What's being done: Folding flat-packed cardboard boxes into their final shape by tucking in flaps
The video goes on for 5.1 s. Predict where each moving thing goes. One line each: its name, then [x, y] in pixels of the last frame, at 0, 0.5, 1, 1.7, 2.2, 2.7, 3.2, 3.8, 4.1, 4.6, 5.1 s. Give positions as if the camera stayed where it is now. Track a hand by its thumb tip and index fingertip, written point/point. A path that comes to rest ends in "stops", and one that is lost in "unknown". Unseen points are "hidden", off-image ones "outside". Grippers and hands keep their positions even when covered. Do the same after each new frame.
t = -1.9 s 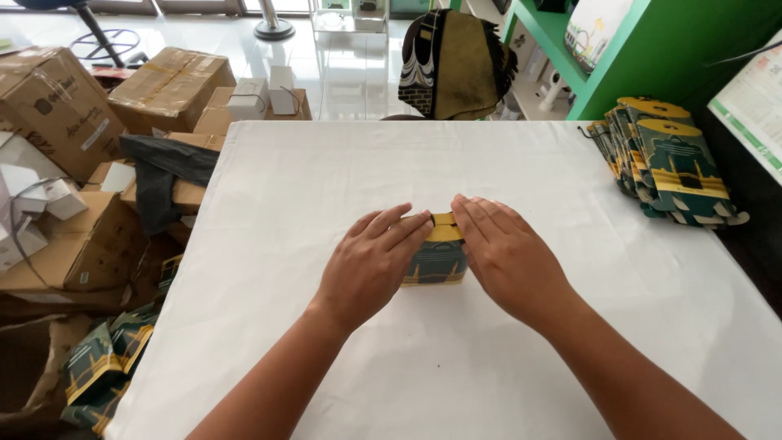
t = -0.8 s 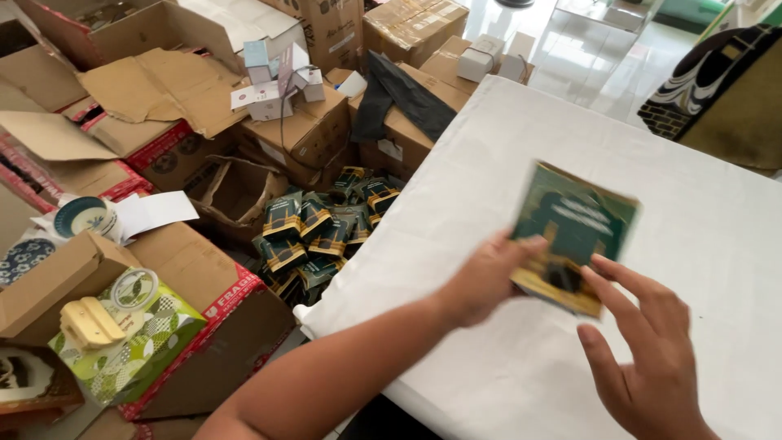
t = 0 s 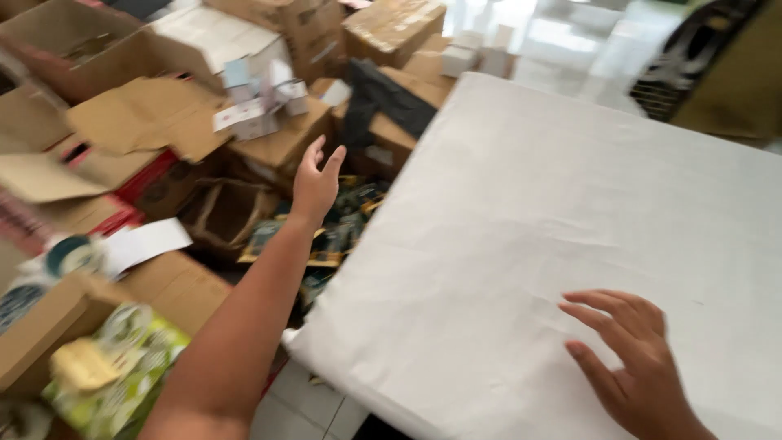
green and gold cardboard gift box: outside outside outside outside [770, 226] [777, 181] outside outside outside outside outside
left hand: [341, 147]/[323, 137] [662, 282]/[655, 248] [663, 296]/[657, 260] [682, 277]/[664, 243] [653, 227]/[653, 227] [678, 230]/[672, 201] [600, 195]/[645, 211] [693, 238]/[696, 236] [725, 282]/[707, 227] [722, 294]/[696, 231] [720, 298]/[675, 201]
right hand: [572, 340]/[564, 311] outside outside outside [725, 267]/[706, 253] [689, 278]/[692, 254] outside [747, 279]/[722, 276] [716, 289]/[731, 263] [688, 296]/[714, 274] [697, 300]/outside

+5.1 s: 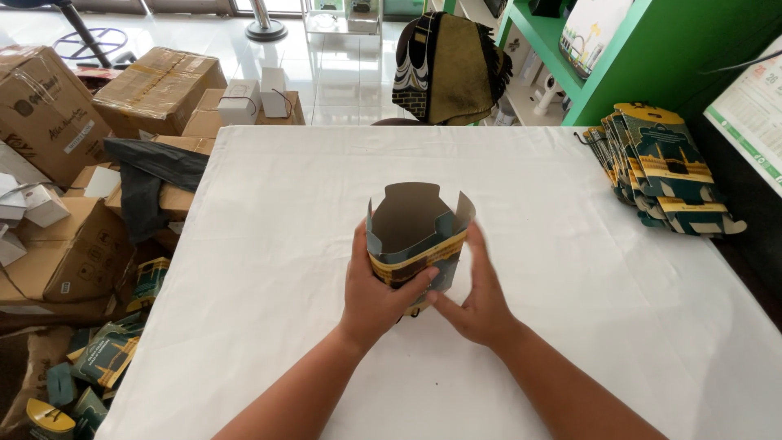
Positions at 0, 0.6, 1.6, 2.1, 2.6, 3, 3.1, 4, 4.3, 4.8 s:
green and gold cardboard gift box: [415, 248] [432, 255] [430, 267] [428, 266] [428, 248] [439, 248] [438, 247] [431, 247] stops
left hand: [435, 276]/[380, 213] [452, 287]/[377, 209] [411, 275]/[417, 265] [396, 255]/[403, 247] [443, 280]/[429, 224] [463, 293]/[449, 240] [463, 291]/[448, 244] [442, 289]/[433, 256] [426, 281]/[422, 253] [419, 281]/[421, 261]
right hand: [426, 283]/[459, 214] [439, 283]/[439, 251] [440, 281]/[445, 266] [457, 274]/[469, 253] [454, 275]/[444, 219] [470, 272]/[464, 235] [462, 275]/[466, 238] [447, 281]/[469, 248] [445, 274]/[439, 248] [439, 280]/[441, 249]

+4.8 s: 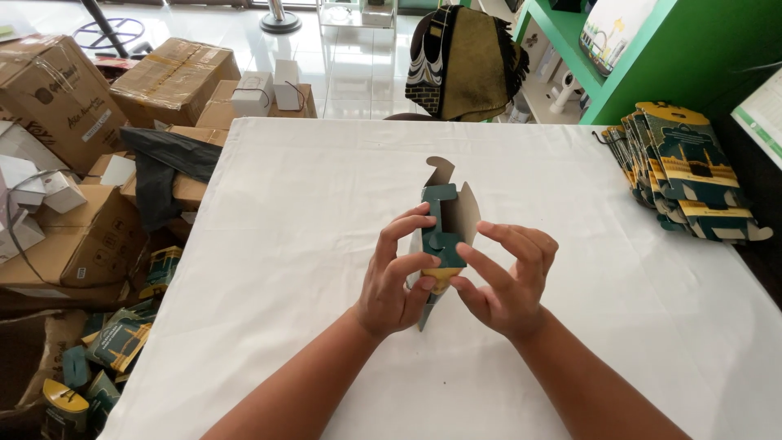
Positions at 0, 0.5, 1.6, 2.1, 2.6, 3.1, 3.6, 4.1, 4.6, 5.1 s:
green and gold cardboard gift box: [442, 247] [438, 244] [447, 238] [442, 241] [435, 241] [438, 232] [456, 230] [454, 235] [454, 237] [447, 240]
left hand: [434, 281]/[437, 260] [442, 284]/[439, 260] [460, 290]/[458, 265] [453, 281]/[452, 258] [450, 277]/[445, 262] [452, 271]/[426, 246] [430, 249]/[421, 238] [440, 255]/[434, 241] [438, 256]/[433, 242] [441, 259]/[438, 237]
right hand: [454, 280]/[456, 249] [451, 271]/[461, 259] [470, 270]/[463, 257] [466, 256]/[481, 239] [453, 269]/[449, 262] [458, 290]/[447, 256] [460, 253]/[473, 223] [450, 240]/[455, 247] [454, 239]/[459, 255] [452, 246]/[447, 248]

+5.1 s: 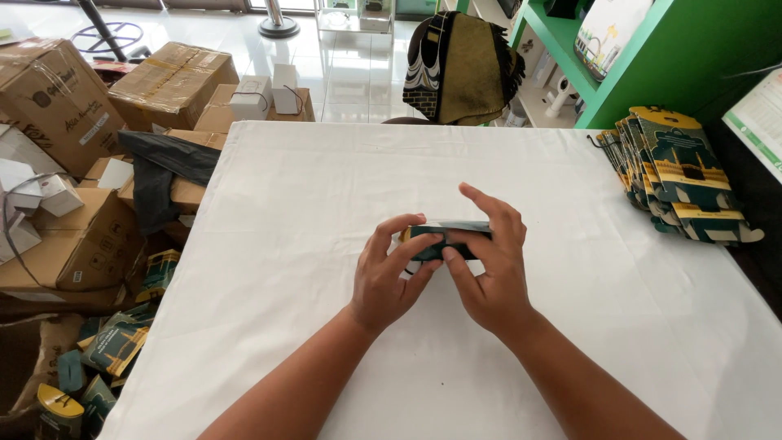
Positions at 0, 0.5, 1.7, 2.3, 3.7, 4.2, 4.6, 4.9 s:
green and gold cardboard gift box: [444, 241] [428, 234] [439, 239] [432, 236] [434, 224] [446, 248] [461, 268] [456, 255]
left hand: [438, 259]/[435, 238] [407, 244]/[425, 225] [446, 265]/[444, 246] [433, 257]/[434, 248] [419, 246]/[398, 183] [455, 303]/[447, 240] [463, 321]/[467, 264] [460, 310]/[448, 254]
right hand: [449, 246]/[444, 249] [464, 241]/[476, 224] [457, 241]/[456, 228] [449, 260]/[454, 235] [433, 270]/[451, 226] [458, 264]/[461, 194] [489, 228]/[487, 221] [459, 258]/[456, 227]

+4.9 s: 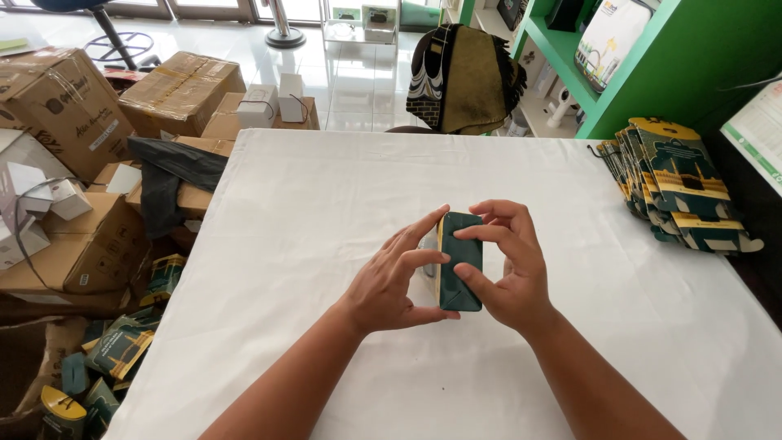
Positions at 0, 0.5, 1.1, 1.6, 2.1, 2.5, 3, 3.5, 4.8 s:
green and gold cardboard gift box: [457, 260] [458, 259] [462, 263] [434, 230] [437, 234] [434, 236] [432, 237] [463, 200] [433, 239]
left hand: [460, 314]/[449, 259] [462, 312]/[445, 259] [467, 315]/[451, 261] [460, 277]/[417, 223] [422, 244]/[407, 199] [426, 246]/[427, 214] [428, 246]/[421, 216] [430, 252]/[399, 213] [446, 274]/[402, 220]
right hand: [459, 263]/[457, 233] [475, 244]/[491, 226] [474, 243]/[474, 236] [436, 270]/[481, 196] [463, 255]/[506, 183] [460, 250]/[452, 219] [467, 241]/[466, 216] [456, 214]/[452, 231] [451, 235]/[451, 233]

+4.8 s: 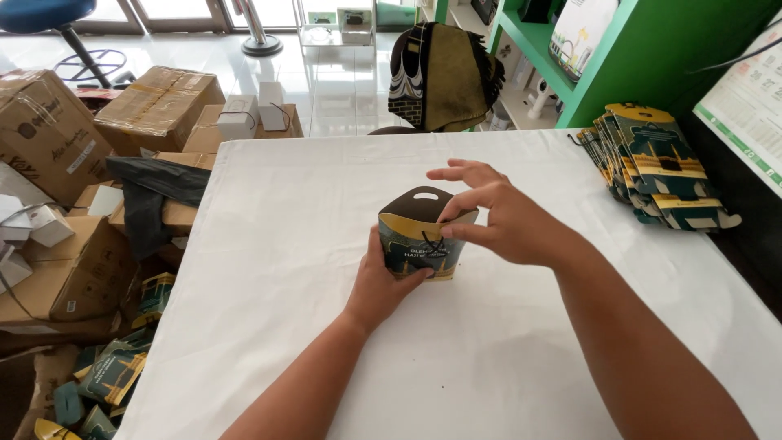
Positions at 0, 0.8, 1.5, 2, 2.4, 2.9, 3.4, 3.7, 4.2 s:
green and gold cardboard gift box: [423, 238] [426, 237] [431, 242] [425, 245] [429, 245] [430, 236] [430, 250] stops
left hand: [438, 272]/[391, 221] [440, 269]/[389, 220] [419, 251]/[417, 224] [404, 240]/[399, 227] [407, 239]/[398, 226] [405, 252]/[417, 223] [418, 251]/[418, 233] [421, 248]/[412, 242] [412, 243]/[415, 247]
right hand: [440, 234]/[439, 232] [454, 205]/[453, 184] [446, 252]/[442, 218] [451, 254]/[464, 221] [454, 248]/[463, 220] [429, 294]/[465, 209] [452, 249]/[464, 201] [449, 248]/[451, 238] [474, 233]/[444, 230]

